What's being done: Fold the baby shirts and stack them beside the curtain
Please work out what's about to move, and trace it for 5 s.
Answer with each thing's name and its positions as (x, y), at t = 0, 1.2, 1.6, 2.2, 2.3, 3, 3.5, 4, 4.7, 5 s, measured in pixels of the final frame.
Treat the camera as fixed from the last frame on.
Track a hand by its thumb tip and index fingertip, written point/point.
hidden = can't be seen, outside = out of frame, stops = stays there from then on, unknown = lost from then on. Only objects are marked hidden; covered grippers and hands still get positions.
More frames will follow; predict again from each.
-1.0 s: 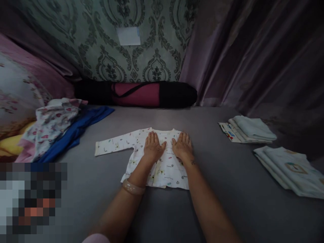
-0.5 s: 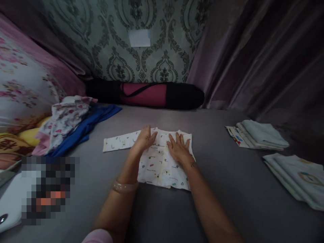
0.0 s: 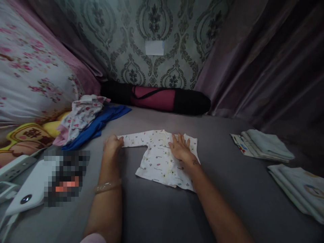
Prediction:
white patterned baby shirt: (167, 159) (170, 156) (170, 156) (167, 157) (170, 158) (169, 159) (171, 159) stops
right hand: (170, 143)/(173, 135) (148, 139)/(153, 132) (148, 139)/(153, 132) unknown

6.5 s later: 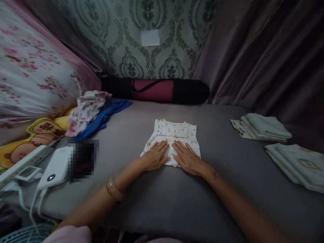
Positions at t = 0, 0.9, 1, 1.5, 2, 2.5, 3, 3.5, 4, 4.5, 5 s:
white patterned baby shirt: (172, 142) (174, 143) (174, 143) (174, 143) (174, 143) (174, 143) (174, 143) (175, 141) (176, 137) (176, 128) (176, 131)
left hand: (170, 159)/(170, 146) (93, 164)/(87, 161) (91, 163)/(83, 161) (143, 162)/(145, 151) (149, 167)/(156, 161) (139, 158)/(151, 150) (144, 157)/(151, 151) (148, 151)/(153, 150) (154, 136)/(157, 137) (158, 121)/(160, 121) (159, 123)/(159, 122)
right hand: (175, 157)/(172, 145) (182, 176)/(175, 164) (182, 176)/(175, 164) (175, 161)/(170, 149) (188, 190)/(179, 181) (211, 163)/(202, 157) (205, 163)/(195, 159) (204, 158)/(197, 156) (200, 143)/(195, 141) (197, 126)/(195, 125) (194, 129)/(193, 127)

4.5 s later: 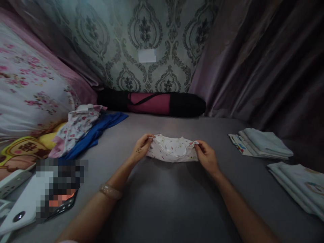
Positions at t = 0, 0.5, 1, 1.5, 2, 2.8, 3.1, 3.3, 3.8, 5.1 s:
left hand: (153, 139)/(155, 139) (155, 139)/(154, 137) (151, 136)/(152, 135) (152, 135)/(151, 134) (151, 136)/(151, 137) (162, 139)/(164, 136) (166, 146)/(168, 139) (166, 145)/(165, 138) (165, 145)/(158, 136) (154, 147)/(153, 141)
right hand: (195, 145)/(192, 143) (192, 145)/(190, 143) (194, 142)/(193, 141) (194, 142)/(196, 142) (194, 142)/(195, 144) (178, 143)/(176, 137) (168, 148)/(166, 139) (168, 147)/(168, 139) (179, 146)/(182, 139) (182, 146)/(186, 140)

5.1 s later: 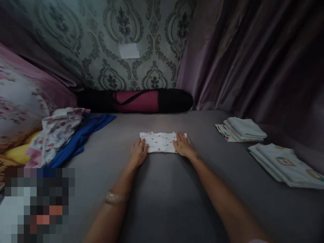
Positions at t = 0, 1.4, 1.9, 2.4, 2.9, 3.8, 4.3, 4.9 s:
left hand: (147, 145)/(144, 140) (144, 144)/(144, 139) (138, 142)/(140, 137) (136, 140)/(138, 136) (156, 143)/(156, 137) (144, 141)/(138, 144) (147, 139)/(144, 140) (146, 140)/(142, 137)

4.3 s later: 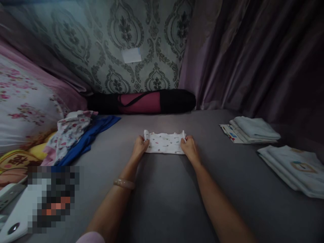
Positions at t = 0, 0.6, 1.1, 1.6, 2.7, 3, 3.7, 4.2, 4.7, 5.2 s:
white patterned baby shirt: (165, 143) (165, 143) (165, 144) (165, 143) (152, 142) stops
left hand: (148, 140)/(145, 141) (146, 140)/(143, 138) (164, 142)/(165, 137) (164, 143)/(165, 136) (144, 142)/(145, 140) (141, 140)/(144, 146) (144, 143)/(142, 145) (144, 143)/(142, 144) (138, 141)/(140, 141) (135, 140)/(138, 142)
right hand: (183, 139)/(185, 139) (184, 140)/(187, 136) (183, 140)/(186, 137) (181, 136)/(181, 138) (149, 136)/(149, 135) (143, 139)/(143, 139) (152, 130)/(153, 126) (150, 138)/(154, 133) (141, 138)/(145, 131) (137, 141)/(141, 133)

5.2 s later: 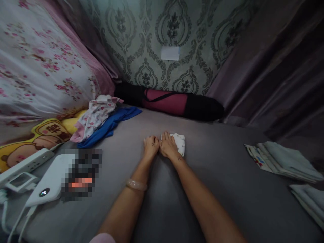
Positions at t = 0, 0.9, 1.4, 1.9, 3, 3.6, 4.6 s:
white patterned baby shirt: (173, 144) (172, 144) (176, 144) (168, 137) (179, 150) stops
left hand: (156, 138)/(157, 140) (167, 144)/(159, 145) (172, 141)/(169, 142) (169, 133)/(166, 127) (186, 143)/(185, 138) (197, 156)/(190, 145) (182, 149)/(177, 141)
right hand: (160, 140)/(163, 133) (195, 153)/(195, 147) (207, 152)/(201, 147) (208, 151)/(202, 148) (207, 152)/(200, 148) (206, 151)/(199, 148) (204, 151)/(198, 148)

